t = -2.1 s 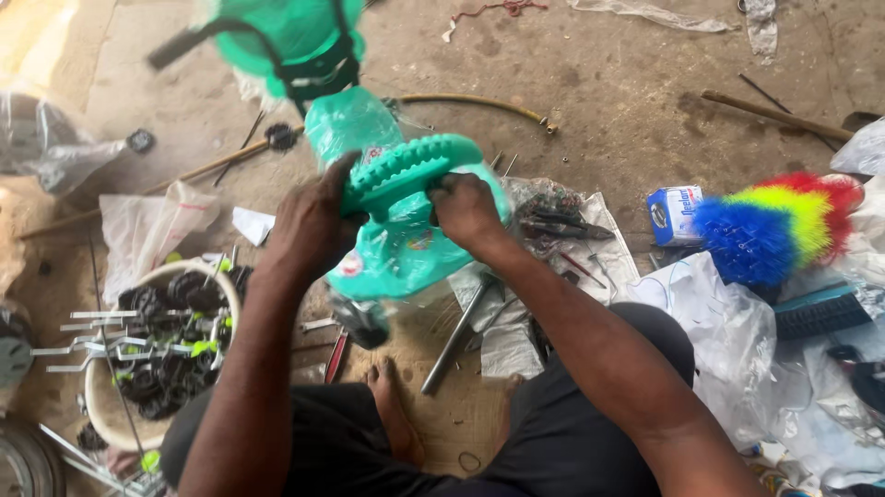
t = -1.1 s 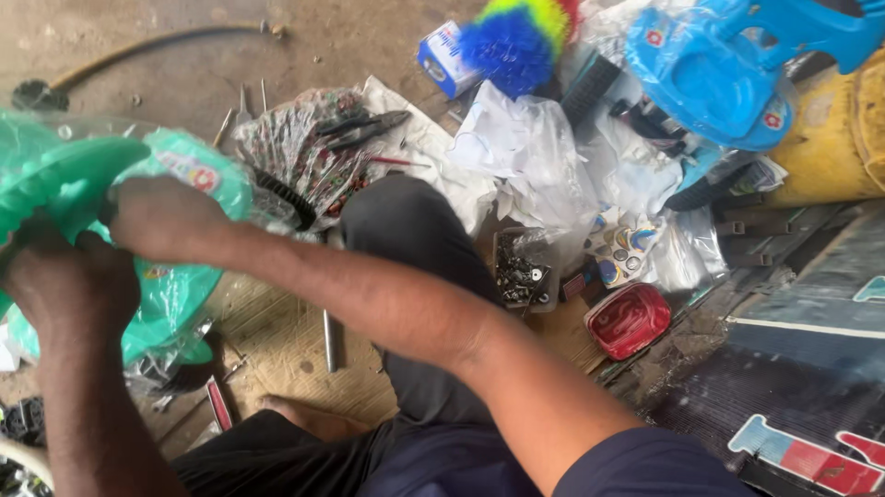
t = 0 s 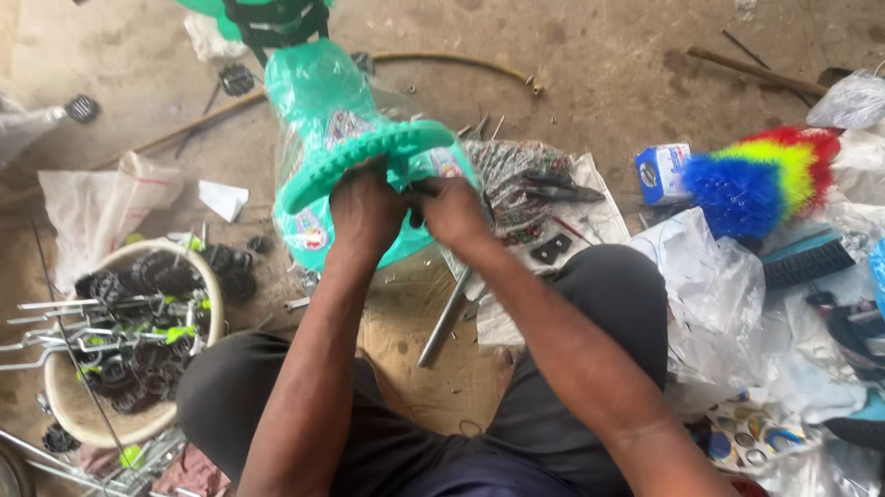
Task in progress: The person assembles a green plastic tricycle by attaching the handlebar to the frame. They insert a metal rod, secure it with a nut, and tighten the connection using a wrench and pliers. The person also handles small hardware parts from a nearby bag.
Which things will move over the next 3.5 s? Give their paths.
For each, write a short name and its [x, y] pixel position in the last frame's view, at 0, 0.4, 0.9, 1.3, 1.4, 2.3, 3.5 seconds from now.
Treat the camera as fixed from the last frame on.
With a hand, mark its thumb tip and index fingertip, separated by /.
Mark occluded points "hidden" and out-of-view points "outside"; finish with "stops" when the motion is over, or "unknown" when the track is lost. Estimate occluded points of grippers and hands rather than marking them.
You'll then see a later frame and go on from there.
left hand: [403, 190]/[387, 169] [412, 186]/[397, 160] [409, 183]/[397, 159] [412, 176]/[395, 165] [412, 176]/[395, 167] [405, 176]/[396, 164] [404, 172]/[401, 162]
right hand: [404, 186]/[402, 189] [412, 181]/[409, 180] [420, 179]/[409, 187] [420, 189]/[414, 195] [417, 186]/[412, 186] [406, 189]/[401, 194] [408, 160]/[401, 165]

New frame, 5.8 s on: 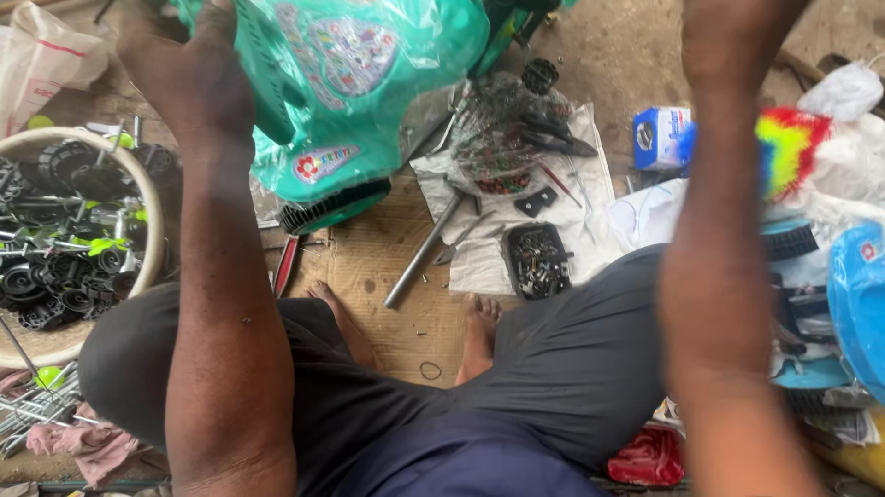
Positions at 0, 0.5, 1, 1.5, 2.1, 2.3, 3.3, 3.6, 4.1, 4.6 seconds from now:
left hand: [223, 3]/outside [470, 107]/[477, 80] [494, 187]/[500, 173] [476, 170]/[476, 159] [488, 190]/[489, 184] [481, 179]/[484, 176] [469, 168]/[475, 156] [470, 171]/[475, 161] [493, 151]/[493, 153] [476, 173]/[475, 173]
right hand: outside [513, 185]/[511, 177] [505, 170]/[500, 159] [504, 187]/[509, 182] [512, 190]/[504, 176] [517, 187]/[515, 174] [518, 171]/[515, 162] [514, 165]/[509, 157] [501, 162]/[501, 155] [498, 177]/[499, 166]

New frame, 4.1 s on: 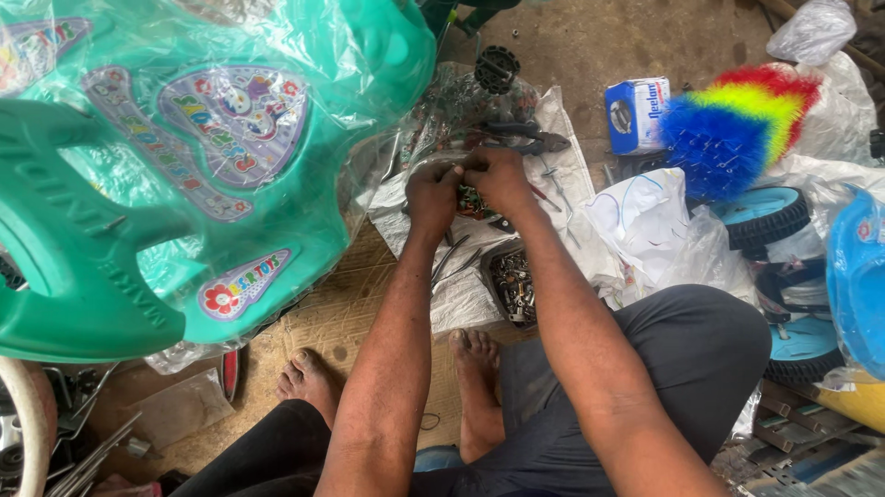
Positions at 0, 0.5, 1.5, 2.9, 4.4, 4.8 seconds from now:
clear plastic bag of small hardware: [463, 155] [456, 161] [471, 178] [463, 156] [443, 145] [443, 140]
left hand: [458, 168]/[458, 167] [440, 195]/[439, 193] [453, 195]/[451, 189] [439, 187]/[445, 193] [420, 143]/[423, 155] [426, 139]/[426, 147]
right hand: [469, 176]/[468, 166] [467, 189]/[466, 175] [489, 189]/[489, 187] [461, 195]/[454, 181] [442, 206]/[432, 182] [447, 170]/[451, 169]

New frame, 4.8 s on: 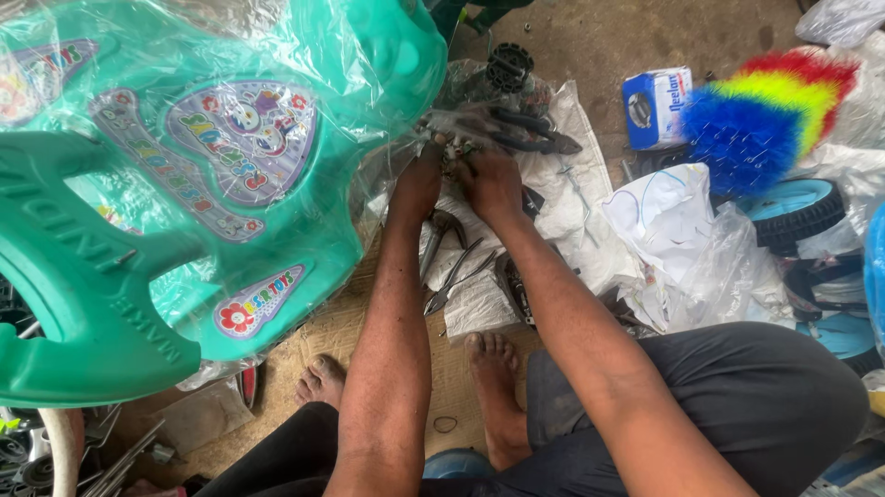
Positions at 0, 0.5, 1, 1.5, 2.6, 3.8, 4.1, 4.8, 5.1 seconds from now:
clear plastic bag of small hardware: [454, 135] [450, 149] [449, 150] [458, 155] [459, 137] stops
long silver bolt: hidden hidden hidden hidden hidden hidden hidden [379, 250] [407, 249]
small silver bolt: hidden hidden hidden hidden hidden [361, 246] [357, 193] [420, 215] [432, 230]
left hand: [436, 135]/[435, 143] [431, 156]/[434, 163] [428, 163]/[434, 169] [426, 165]/[434, 166] [432, 160]/[435, 166] [359, 267]/[365, 270] [336, 285]/[336, 276] [390, 258]/[387, 254] [414, 259]/[411, 256]
right hand: [457, 166]/[462, 165] [462, 173]/[459, 160] [458, 169]/[456, 159] [516, 168]/[516, 161] [444, 162]/[441, 163] [381, 244]/[369, 232] [383, 200]/[372, 187] [444, 177]/[418, 194] [445, 192]/[426, 204]

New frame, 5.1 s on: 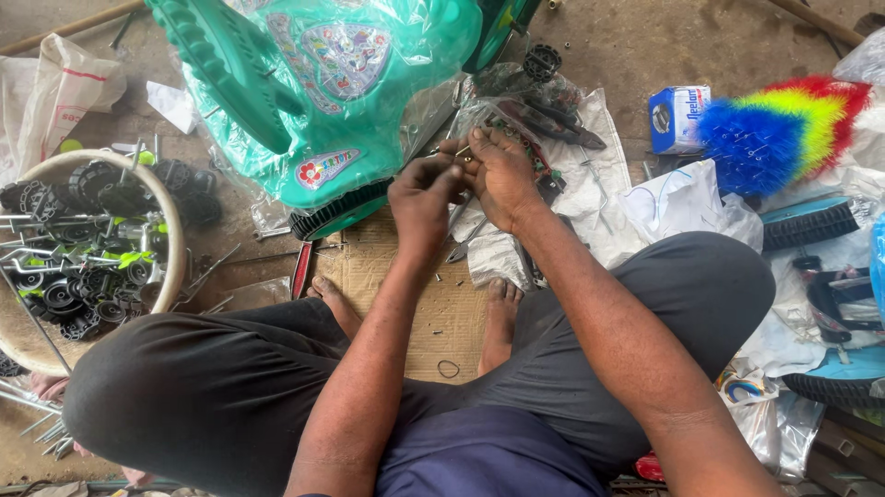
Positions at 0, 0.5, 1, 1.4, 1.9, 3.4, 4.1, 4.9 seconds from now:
green plastic tricycle: [343, 59] [343, 59] [343, 59] [343, 59] [343, 59] [314, 50] [307, 31] [299, 19]
long silver bolt: [448, 163] [449, 160] [444, 166] [419, 151] hidden [180, 124] [176, 122] [163, 119]
small silver bolt: [466, 156] [456, 166] [445, 176] [436, 184] hidden hidden [253, 80] [251, 77]
left hand: [452, 169]/[450, 169] [442, 164]/[447, 158] [434, 160]/[434, 156] [415, 149]/[426, 161] [264, 141]/[277, 139] [198, 112]/[208, 106] [203, 104]/[207, 101] [203, 100]/[205, 98]
right hand: [477, 130]/[464, 139] [465, 143]/[461, 148] [456, 155]/[451, 155] [432, 162]/[427, 148] [352, 97]/[352, 92] [271, 83]/[261, 75] [266, 79]/[257, 73] [263, 78]/[251, 76]

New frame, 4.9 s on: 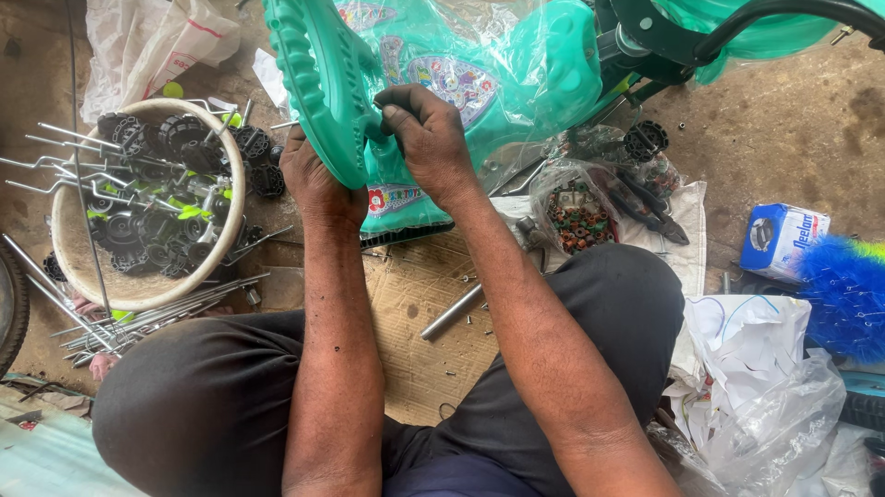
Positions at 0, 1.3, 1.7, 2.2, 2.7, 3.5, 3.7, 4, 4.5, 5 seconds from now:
green plastic tricycle: [456, 91] [455, 117] [455, 117] [455, 117] [440, 86] [436, 89] [431, 97] [421, 99] [409, 106] [401, 118]
long silver bolt: [283, 126] [189, 177] [435, 117] [400, 116] [377, 116] [372, 118] [375, 118] [372, 118] [367, 117] [363, 117]
small silver bolt: [378, 106] [435, 111] hidden hidden hidden hidden hidden hidden hidden hidden
left hand: [325, 117]/[327, 114] [201, 129]/[227, 142] [449, 90]/[443, 78] [267, 62]/[261, 45] [320, 100]/[330, 105] [333, 107]/[340, 114] [335, 107]/[342, 115] [333, 107]/[340, 114] [327, 105]/[338, 116] [312, 104]/[331, 113]
right hand: [389, 111]/[377, 104] [442, 94]/[427, 91] [472, 57]/[425, 88] [421, 105]/[410, 95] [397, 119]/[388, 116] [389, 123]/[388, 122] [392, 111]/[383, 109] [384, 114]/[370, 117] [384, 110]/[368, 112] [379, 120]/[364, 107]

